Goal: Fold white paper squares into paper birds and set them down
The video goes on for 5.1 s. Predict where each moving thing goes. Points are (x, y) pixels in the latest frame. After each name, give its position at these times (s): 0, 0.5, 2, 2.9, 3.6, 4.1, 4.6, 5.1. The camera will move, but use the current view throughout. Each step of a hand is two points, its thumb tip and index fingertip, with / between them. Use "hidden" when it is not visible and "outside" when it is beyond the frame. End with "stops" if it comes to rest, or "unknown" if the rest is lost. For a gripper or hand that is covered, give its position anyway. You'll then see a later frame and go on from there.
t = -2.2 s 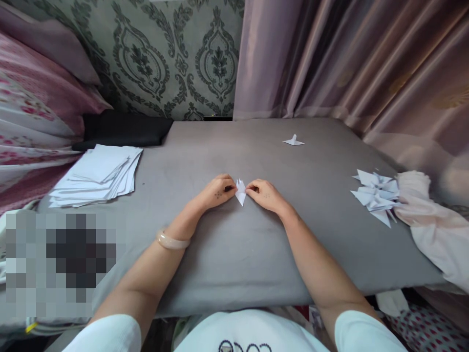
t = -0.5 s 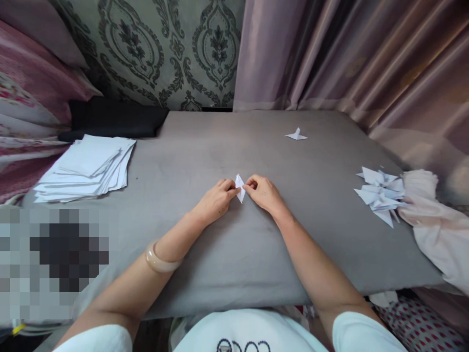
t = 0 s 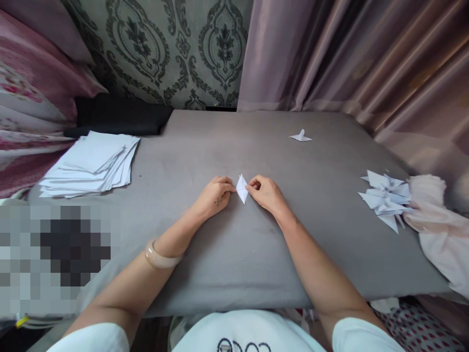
left hand: (226, 191)/(237, 193) (242, 184)/(238, 187) (234, 193)/(238, 191) (236, 187)/(235, 190) (236, 187)/(234, 190) (236, 187)/(239, 189) (230, 198)/(241, 192) (228, 195)/(239, 195)

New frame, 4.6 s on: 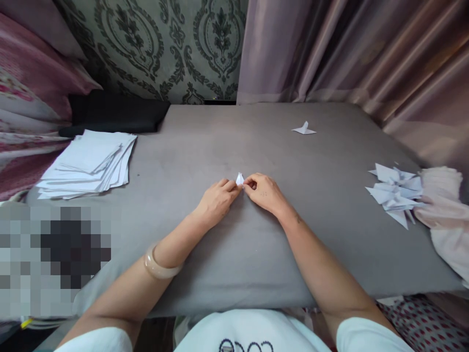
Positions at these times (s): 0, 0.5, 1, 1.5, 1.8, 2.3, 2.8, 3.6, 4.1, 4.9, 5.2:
white folded paper bird: (240, 180) (242, 182) (241, 185) (240, 191) (239, 193) (240, 190) (239, 187) (241, 181) stops
left hand: (231, 196)/(242, 189) (229, 192)/(240, 193) (235, 182)/(236, 182) (241, 195)/(238, 187) (240, 194)/(239, 189) (242, 193)/(237, 189) (237, 186)/(239, 186) (240, 181)/(237, 186) (216, 178)/(225, 167) (226, 183)/(238, 177) (236, 181)/(239, 179)
right hand: (246, 186)/(244, 187) (252, 188)/(248, 187) (245, 186)/(247, 184) (243, 193)/(248, 179) (243, 193)/(244, 190) (243, 192)/(243, 187) (244, 187)/(239, 188) (244, 180)/(243, 182) (258, 181)/(249, 174) (246, 181)/(245, 179) (245, 180)/(245, 181)

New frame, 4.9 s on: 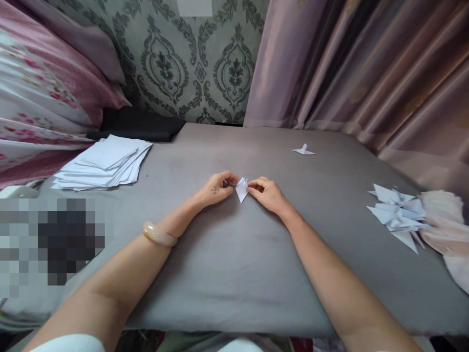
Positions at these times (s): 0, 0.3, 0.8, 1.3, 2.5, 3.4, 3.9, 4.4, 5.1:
left hand: (228, 189)/(239, 184) (237, 188)/(240, 187) (239, 191)/(241, 191) (243, 191)/(243, 190) (242, 188)/(240, 191) (243, 190)/(241, 192) (243, 190)/(243, 194) stops
right hand: (247, 188)/(245, 187) (246, 188)/(245, 189) (245, 190)/(244, 192) (251, 193)/(248, 192) (242, 183)/(243, 191) (245, 186)/(245, 192) (243, 188)/(250, 193) (247, 191)/(250, 194) (249, 191)/(256, 192)

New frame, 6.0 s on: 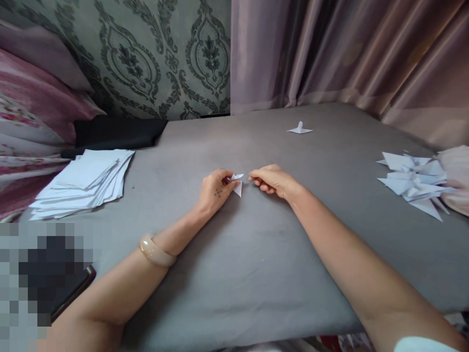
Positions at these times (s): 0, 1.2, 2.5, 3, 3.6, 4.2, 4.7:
left hand: (237, 182)/(235, 178) (225, 186)/(229, 174) (235, 183)/(240, 185) (236, 183)/(243, 182) stops
right hand: (250, 178)/(252, 181) (244, 187)/(244, 185) (240, 179)/(240, 182) (241, 178)/(241, 183) (240, 174)/(243, 184) (242, 181)/(244, 184) (242, 181)/(248, 183)

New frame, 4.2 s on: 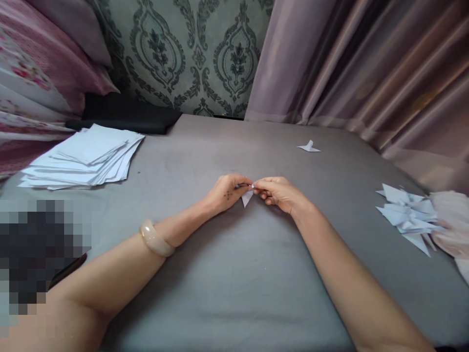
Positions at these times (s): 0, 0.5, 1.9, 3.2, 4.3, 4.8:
white folded paper bird: (248, 195) (248, 195) (248, 195) (246, 191) (287, 146) hidden
left hand: (250, 187)/(255, 187) (250, 187)/(253, 188) (253, 188)/(252, 191) (244, 187)/(250, 174) (239, 173)/(235, 162) (241, 174)/(237, 165)
right hand: (253, 186)/(255, 190) (252, 186)/(258, 189) (256, 193)/(254, 192) (252, 194)/(253, 194) (292, 149)/(290, 151) unknown

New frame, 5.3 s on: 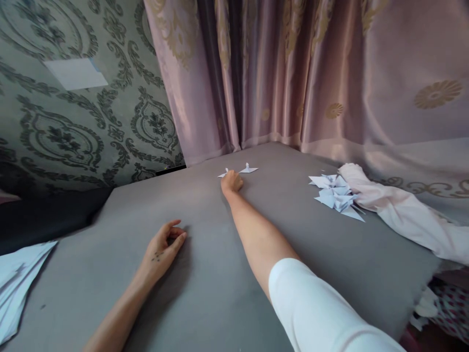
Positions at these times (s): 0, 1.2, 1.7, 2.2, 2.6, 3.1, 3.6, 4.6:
white paper square: hidden hidden hidden hidden hidden outside outside (23, 235)
left hand: (187, 233)/(183, 222) (125, 240)/(124, 239) unknown

